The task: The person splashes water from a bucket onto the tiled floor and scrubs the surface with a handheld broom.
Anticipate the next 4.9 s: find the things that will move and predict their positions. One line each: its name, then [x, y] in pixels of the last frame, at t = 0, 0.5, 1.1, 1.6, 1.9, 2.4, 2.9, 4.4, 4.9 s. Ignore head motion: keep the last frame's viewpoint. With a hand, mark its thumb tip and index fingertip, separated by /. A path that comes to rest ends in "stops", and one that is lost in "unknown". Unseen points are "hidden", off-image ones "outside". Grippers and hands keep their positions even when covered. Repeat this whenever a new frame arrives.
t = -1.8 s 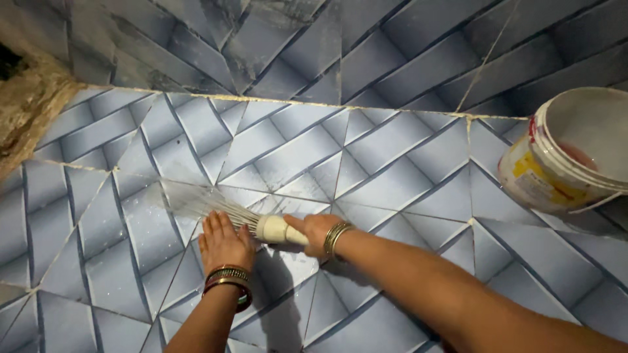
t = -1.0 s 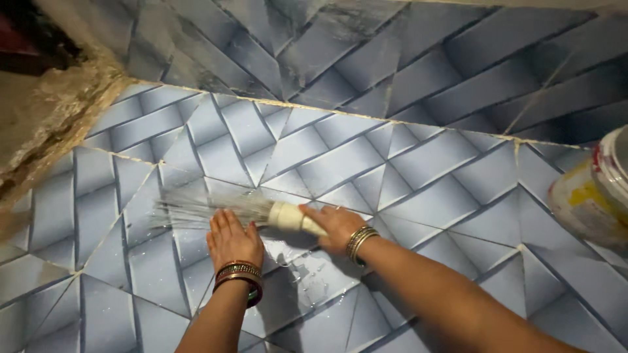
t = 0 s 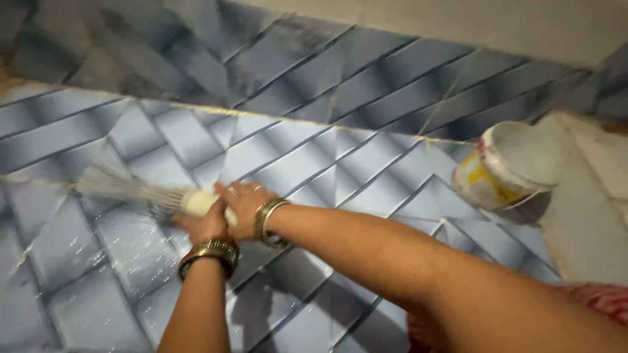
hand broom with cream handle and gray bristles: [186, 201] [294, 203] [362, 184] [382, 181] [398, 173] [293, 172] [212, 185] [207, 141] [238, 154]
white plastic bucket with yellow and red label: [506, 168] [506, 168] [506, 168] [506, 168] [496, 181] [360, 154] [315, 163] [314, 157] [271, 212]
left hand: [219, 200]/[173, 217] [324, 216]/[280, 210] [398, 192]/[351, 195] [416, 192]/[370, 192] [437, 182]/[382, 180] [323, 188]/[309, 186] [242, 206]/[203, 203] [314, 209]/[287, 199] [257, 169]/[219, 191]
right hand: [222, 236]/[218, 185] [333, 213]/[318, 167] [415, 187]/[422, 147] [451, 178]/[455, 146] [441, 173]/[439, 160] [318, 188]/[308, 180] [231, 201]/[227, 182] [230, 134]/[213, 125] [264, 161]/[254, 144]

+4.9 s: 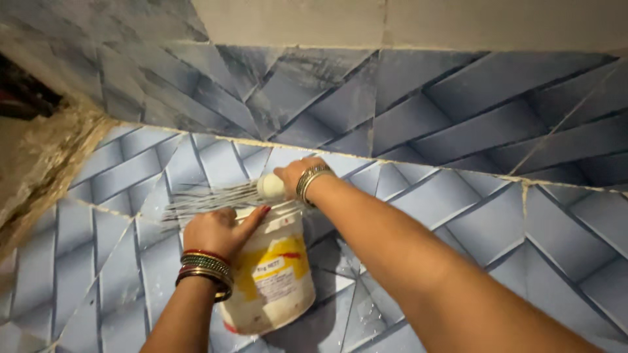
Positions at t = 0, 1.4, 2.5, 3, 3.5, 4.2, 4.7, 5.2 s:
hand broom with cream handle and gray bristles: [261, 189] [225, 157] [237, 199] [275, 233] [276, 248] [299, 238] [259, 246] [275, 238]
white plastic bucket with yellow and red label: [263, 267] [274, 204] [325, 180] stops
left hand: [265, 211]/[232, 232] [313, 212]/[305, 208] [266, 256]/[252, 230] [258, 267]/[240, 239] [250, 286]/[226, 265] [240, 293]/[216, 274] [220, 291]/[196, 275] [218, 293]/[197, 275]
right hand: [285, 196]/[278, 177] [246, 166]/[250, 151] [241, 230]/[259, 195] [279, 265]/[286, 224] [299, 278]/[302, 239] [303, 274]/[318, 237] [276, 283]/[284, 242] [288, 276]/[294, 235]

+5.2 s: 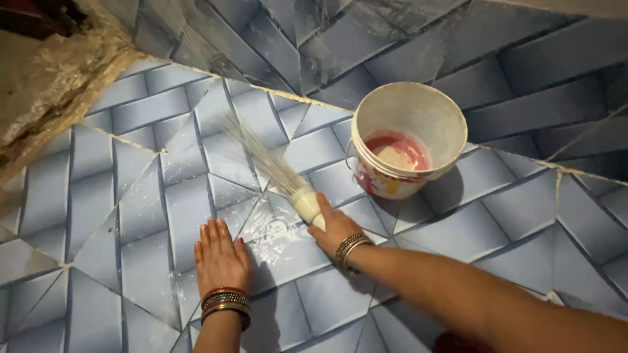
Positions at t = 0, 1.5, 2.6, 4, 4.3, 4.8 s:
hand broom with cream handle and gray bristles: [299, 193] [218, 187] [198, 167] [177, 215] [187, 224] [249, 224]
left hand: [237, 238]/[217, 218] [213, 213]/[191, 199] [202, 214]/[178, 197] [186, 246]/[157, 232] [225, 231]/[185, 239] [252, 253]/[246, 229]
right hand: [309, 233]/[319, 193] [232, 223]/[238, 183] [225, 210]/[232, 173] [231, 252]/[219, 215] [219, 275]/[222, 245] [293, 270]/[286, 239]

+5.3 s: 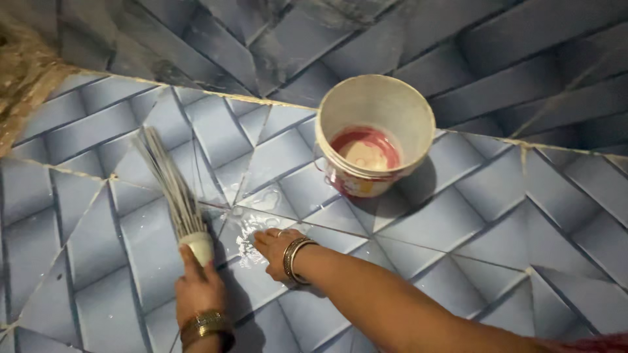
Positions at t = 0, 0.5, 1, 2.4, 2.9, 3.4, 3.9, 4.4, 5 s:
hand broom with cream handle and gray bristles: [194, 238] [202, 254] [240, 232] [250, 244] [259, 223] [265, 214] [269, 197] [243, 204] [189, 199]
left hand: [209, 262]/[182, 247] [210, 282]/[191, 256] [245, 273]/[240, 260] [265, 296]/[218, 264] [267, 302]/[220, 261] [268, 302]/[221, 261] [266, 302]/[219, 255] [242, 269]/[180, 248] [236, 264]/[180, 233]
right hand: [271, 270]/[254, 241] [284, 263]/[269, 235] [238, 254]/[243, 212] [282, 273]/[275, 235] [286, 264]/[285, 220] [290, 254]/[291, 209] [287, 236]/[289, 195] [267, 238]/[264, 199] [224, 234]/[220, 192]

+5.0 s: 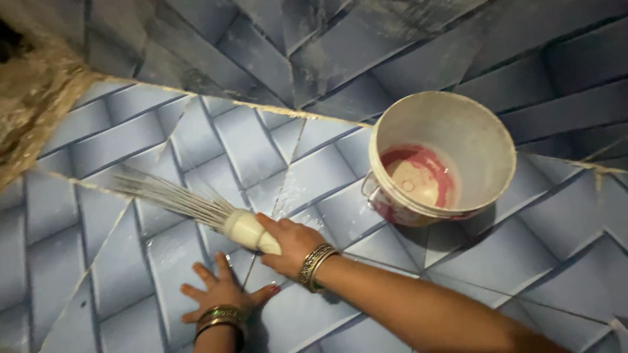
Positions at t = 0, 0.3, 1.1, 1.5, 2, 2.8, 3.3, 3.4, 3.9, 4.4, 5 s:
hand broom with cream handle and gray bristles: [232, 222] [240, 216] [230, 177] [233, 190] [233, 210] [178, 345] [250, 301] [251, 329] [282, 345] outside outside
left hand: [278, 292]/[217, 255] [276, 292]/[221, 252] [277, 292]/[224, 244] [277, 293]/[222, 245] [270, 305]/[220, 255] outside/[218, 316] outside/[217, 320] outside/[217, 321] outside/[218, 327] [236, 329]/[216, 310] [286, 305]/[226, 295]
right hand: [268, 261]/[263, 214] [263, 256]/[257, 209] [260, 215]/[258, 176] [269, 223]/[263, 185] [278, 230]/[270, 190] [251, 310]/[213, 282] [304, 282]/[274, 246] [305, 308]/[271, 274] [324, 330]/[294, 289] outside/[296, 306] outside/[302, 310]

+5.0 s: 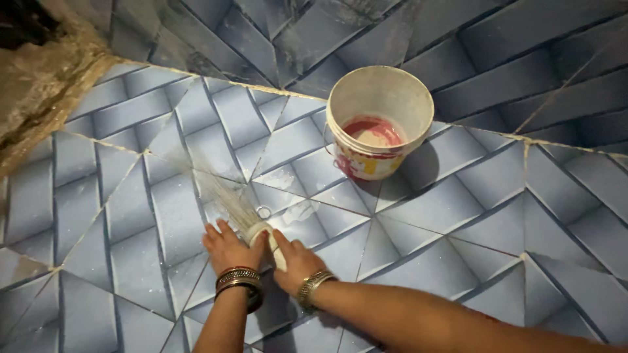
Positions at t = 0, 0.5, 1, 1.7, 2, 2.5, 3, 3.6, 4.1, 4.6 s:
hand broom with cream handle and gray bristles: [255, 230] [273, 231] [279, 212] [277, 213] [278, 218] [244, 287] [244, 287] [244, 287] hidden hidden
white plastic bucket with yellow and red label: [378, 122] [378, 122] [377, 120] [334, 148] [311, 144] [282, 210] [285, 261] [207, 234] [236, 235] [256, 223]
left hand: [264, 234]/[216, 221] [279, 243]/[255, 215] [286, 233]/[265, 206] [292, 235]/[281, 198] [300, 226]/[280, 191] [237, 236]/[237, 227] [207, 234]/[207, 207] [273, 189]/[226, 168] [291, 203]/[240, 178] [242, 193]/[208, 202]
right hand: [277, 273]/[274, 233] [297, 219]/[286, 192] [314, 147]/[317, 105] [302, 171]/[305, 168] [290, 190]/[293, 184] [265, 249]/[266, 245] [255, 283]/[254, 277] [260, 223]/[260, 206] [282, 227]/[280, 206] [262, 240]/[252, 218]

